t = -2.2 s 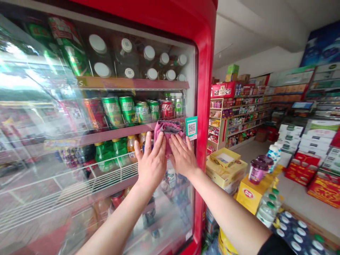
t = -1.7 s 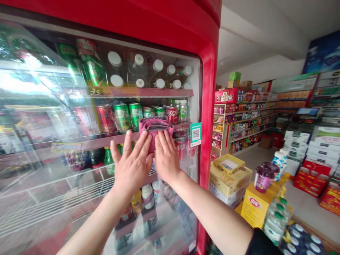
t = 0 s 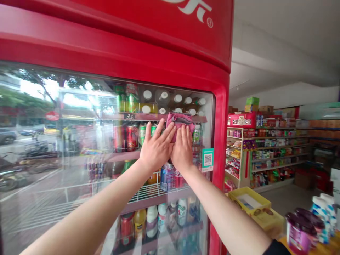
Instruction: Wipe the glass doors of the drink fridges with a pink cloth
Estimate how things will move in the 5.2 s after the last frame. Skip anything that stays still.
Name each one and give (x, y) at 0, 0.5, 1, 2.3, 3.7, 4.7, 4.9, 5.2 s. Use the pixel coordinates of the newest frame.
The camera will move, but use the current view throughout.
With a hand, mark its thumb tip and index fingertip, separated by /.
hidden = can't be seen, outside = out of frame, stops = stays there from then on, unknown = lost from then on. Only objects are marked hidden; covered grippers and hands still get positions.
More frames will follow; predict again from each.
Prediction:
pink cloth: (180, 125) (140, 124) (160, 124) outside outside outside outside outside
left hand: (172, 144)/(179, 126) (137, 147)/(139, 127) (152, 147)/(157, 128) outside outside unknown
right hand: (176, 142)/(177, 127) (142, 144)/(136, 128) (158, 144)/(158, 127) outside outside outside outside outside

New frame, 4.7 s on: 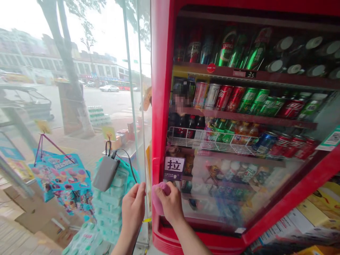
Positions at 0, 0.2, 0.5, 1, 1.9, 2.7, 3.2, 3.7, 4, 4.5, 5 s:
pink cloth: (159, 196) (153, 189) (152, 182) (151, 182) outside outside outside outside outside (139, 236) (141, 219)
red-framed glass fridge door: (239, 131) (239, 131) (239, 131) (240, 134) (254, 141) (253, 150) (252, 156) (244, 149) (244, 149) (238, 148) (239, 146)
left hand: (145, 182)/(143, 198) (142, 187)/(139, 204) (140, 194)/(136, 212) (136, 223)/(131, 245) outside/(140, 245) unknown
right hand: (158, 186)/(160, 192) (160, 180)/(159, 178) (156, 174)/(156, 172) (155, 174)/(156, 172) outside/(153, 249) unknown

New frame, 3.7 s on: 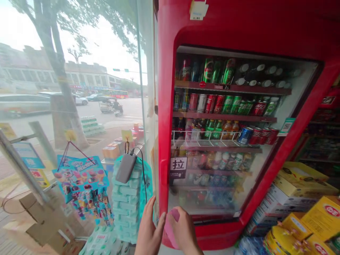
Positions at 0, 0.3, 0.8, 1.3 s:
pink cloth: (171, 227) (170, 223) (160, 205) (160, 194)
left hand: (161, 214)/(155, 198) (162, 208)/(157, 194) (157, 203)/(153, 190) (153, 203)/(149, 190)
right hand: (173, 214)/(170, 214) (172, 206)/(169, 205) (166, 188)/(166, 187) (165, 180)/(165, 184)

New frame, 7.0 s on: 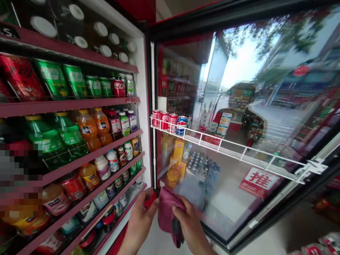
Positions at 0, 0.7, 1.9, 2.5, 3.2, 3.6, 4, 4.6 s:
pink cloth: (169, 210) (181, 135) (162, 93) (162, 89) (159, 60) (161, 61) (181, 59) (182, 54)
left hand: (162, 199)/(160, 195) (176, 124)/(174, 128) (161, 101)/(162, 94) (160, 102)/(161, 91) (156, 77)/(157, 63) (159, 75)/(160, 62) (178, 75)/(180, 59) (177, 73)/(180, 56)
right hand: (171, 200)/(169, 192) (187, 125)/(187, 126) (162, 102)/(159, 96) (163, 103)/(161, 92) (158, 77)/(157, 64) (160, 76)/(159, 62) (179, 77)/(180, 60) (178, 74)/(179, 57)

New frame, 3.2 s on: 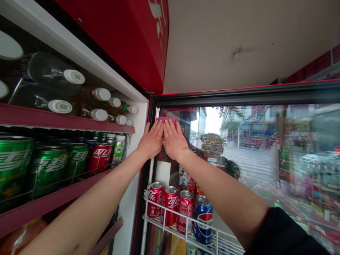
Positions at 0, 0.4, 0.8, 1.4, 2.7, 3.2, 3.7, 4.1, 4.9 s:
pink cloth: (167, 123) (169, 124) (196, 124) (197, 120) (235, 116) (259, 117) (239, 123) (280, 123) outside
left hand: (162, 139)/(163, 125) (166, 138)/(167, 125) (193, 140)/(194, 124) (193, 138)/(194, 121) (235, 135)/(231, 116) (254, 136)/(252, 118) (239, 140)/(235, 121) (283, 143)/(277, 120) outside
right hand: (164, 140)/(163, 126) (168, 139)/(166, 125) (196, 142)/(194, 125) (195, 139)/(194, 122) (236, 139)/(233, 118) (250, 141)/(252, 120) (237, 142)/(237, 122) (275, 145)/(277, 121) outside

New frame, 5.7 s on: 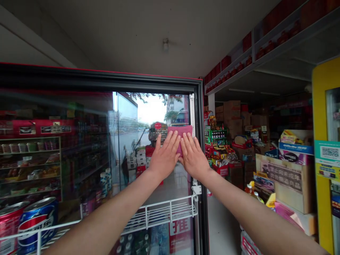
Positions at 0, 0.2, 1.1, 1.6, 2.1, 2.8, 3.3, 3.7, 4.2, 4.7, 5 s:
pink cloth: (180, 137) (180, 139) (111, 132) (147, 128) (109, 128) (124, 131) (77, 134) (23, 142) (94, 139) (14, 138) outside
left hand: (179, 153)/(180, 136) (179, 155)/(181, 137) (107, 150)/(108, 130) (141, 144)/(144, 124) (104, 145)/(104, 123) (105, 152)/(106, 129) outside outside outside outside outside
right hand: (178, 156)/(179, 138) (180, 156)/(179, 138) (106, 154)/(108, 131) (148, 142)/(144, 122) (109, 142)/(103, 120) (125, 142)/(113, 119) (60, 144)/(62, 121) outside (82, 152)/(86, 126) outside outside

